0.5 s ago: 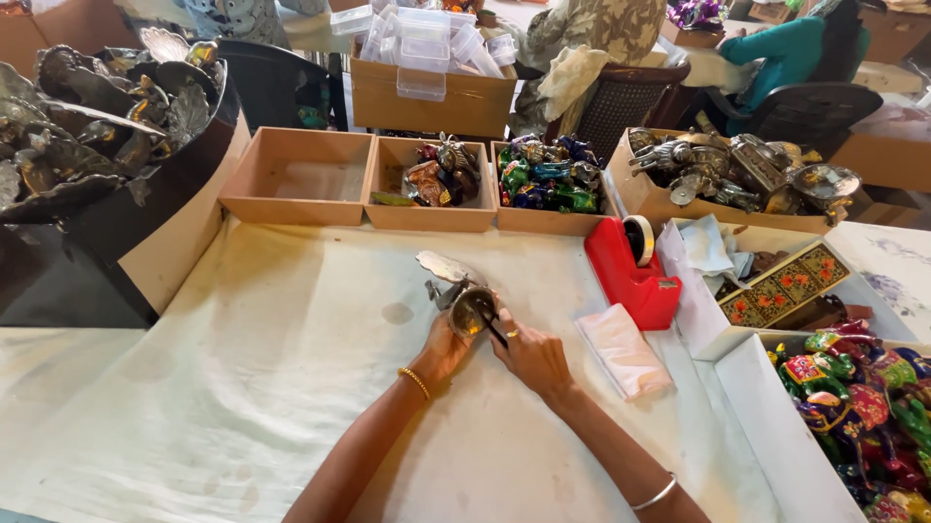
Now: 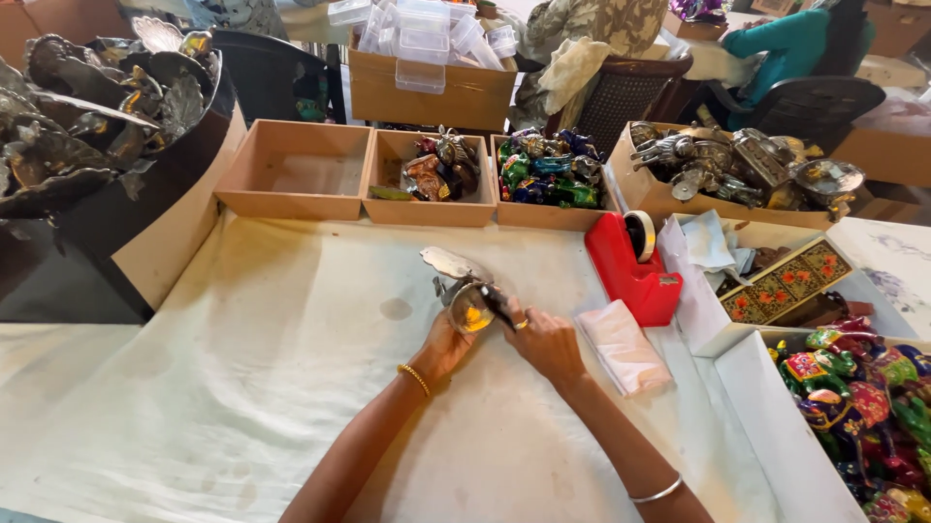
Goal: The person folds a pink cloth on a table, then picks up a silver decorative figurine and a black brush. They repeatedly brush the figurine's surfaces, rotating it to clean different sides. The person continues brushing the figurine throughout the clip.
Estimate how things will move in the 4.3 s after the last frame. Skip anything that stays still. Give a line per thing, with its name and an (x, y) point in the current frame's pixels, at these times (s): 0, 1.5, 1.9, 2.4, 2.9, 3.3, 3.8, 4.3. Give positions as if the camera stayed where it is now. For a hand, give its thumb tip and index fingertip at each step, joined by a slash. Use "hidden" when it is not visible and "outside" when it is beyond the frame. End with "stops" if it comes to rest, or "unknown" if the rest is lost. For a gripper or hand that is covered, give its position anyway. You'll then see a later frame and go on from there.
black brush: (499, 309) (495, 319) (487, 322) (476, 331) (488, 321) (493, 313) (504, 319) (477, 331)
right hand: (507, 324)/(513, 299) (502, 333)/(507, 306) (478, 338)/(494, 305) (486, 344)/(489, 316) (498, 327)/(500, 303) (503, 328)/(509, 300) (492, 333)/(513, 298) (478, 349)/(486, 302)

